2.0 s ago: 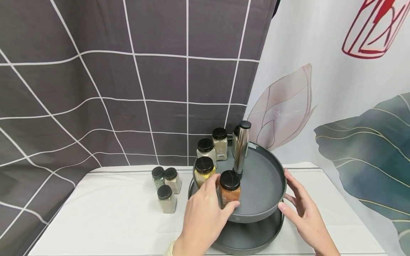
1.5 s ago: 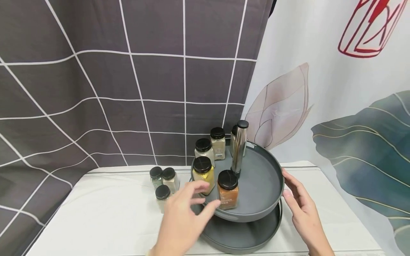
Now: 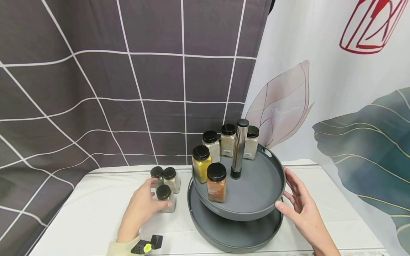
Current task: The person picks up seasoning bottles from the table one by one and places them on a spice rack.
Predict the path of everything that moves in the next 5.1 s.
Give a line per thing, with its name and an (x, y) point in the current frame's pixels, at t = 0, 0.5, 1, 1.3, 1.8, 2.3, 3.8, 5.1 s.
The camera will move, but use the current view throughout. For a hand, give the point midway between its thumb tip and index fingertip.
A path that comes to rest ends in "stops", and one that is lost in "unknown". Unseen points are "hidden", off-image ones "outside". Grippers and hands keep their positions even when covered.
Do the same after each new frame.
tan spice jar with black lid: (165, 198) (165, 199) (165, 198) (165, 198) (163, 196) (158, 188) (186, 187) (227, 187)
left hand: (166, 192) (166, 195) (169, 198) (169, 199) (167, 196) (165, 188) (192, 188) (235, 186)

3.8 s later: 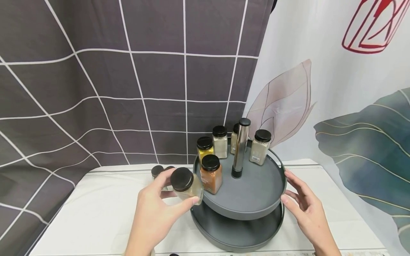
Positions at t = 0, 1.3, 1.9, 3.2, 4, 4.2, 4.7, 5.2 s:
tan spice jar with black lid: (187, 186) (229, 186) (234, 185) (230, 183) stops
left hand: (193, 187) (236, 185) (238, 185) (229, 190) (158, 172) (155, 172) (154, 173) (155, 175)

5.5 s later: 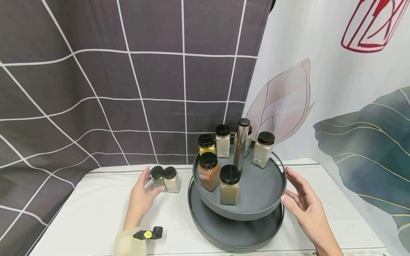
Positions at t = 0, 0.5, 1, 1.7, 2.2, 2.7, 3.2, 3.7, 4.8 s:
green herb jar with black lid: (158, 178) (158, 178) (158, 178) (158, 179) (154, 180) (149, 175) (146, 170) (151, 171) (173, 178)
left hand: (157, 178) (160, 179) (161, 179) (161, 179) (156, 179) (152, 173) (150, 170) (156, 171) (180, 180)

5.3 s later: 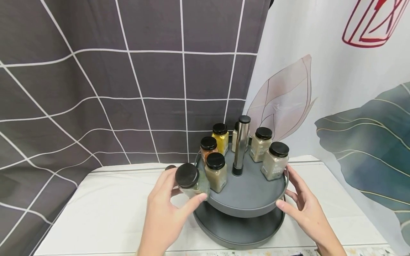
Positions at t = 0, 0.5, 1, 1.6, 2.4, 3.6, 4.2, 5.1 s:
green herb jar with black lid: (192, 182) (215, 186) (232, 183) (243, 184) (243, 181) (236, 180) stops
left hand: (201, 182) (225, 186) (242, 182) (248, 182) (246, 180) (210, 185) (165, 170) (162, 171)

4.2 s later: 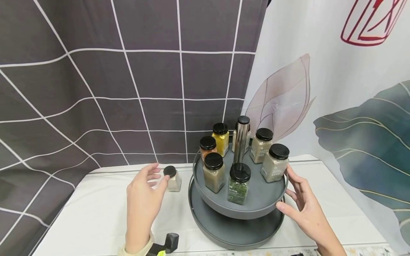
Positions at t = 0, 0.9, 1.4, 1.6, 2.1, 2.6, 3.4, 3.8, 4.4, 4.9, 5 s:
cream spice jar with black lid: (172, 178) (172, 178) (172, 178) (172, 178) (172, 178) (172, 178) (171, 179) (168, 175) (163, 171) (165, 170) (167, 170)
left hand: (163, 171) (161, 172) (166, 175) (167, 175) (170, 177) (173, 178) (172, 179) (170, 174) (166, 169) (169, 169) (171, 170)

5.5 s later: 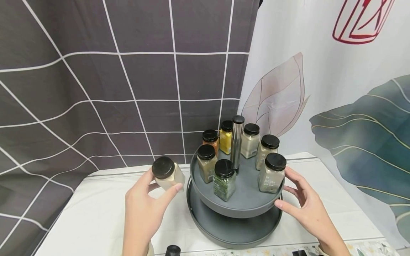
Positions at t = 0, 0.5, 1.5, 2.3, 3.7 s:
cream spice jar with black lid: (168, 175) (182, 181) (217, 191) (243, 182) (253, 179)
left hand: (177, 178) (189, 182) (224, 189) (254, 179) (258, 180)

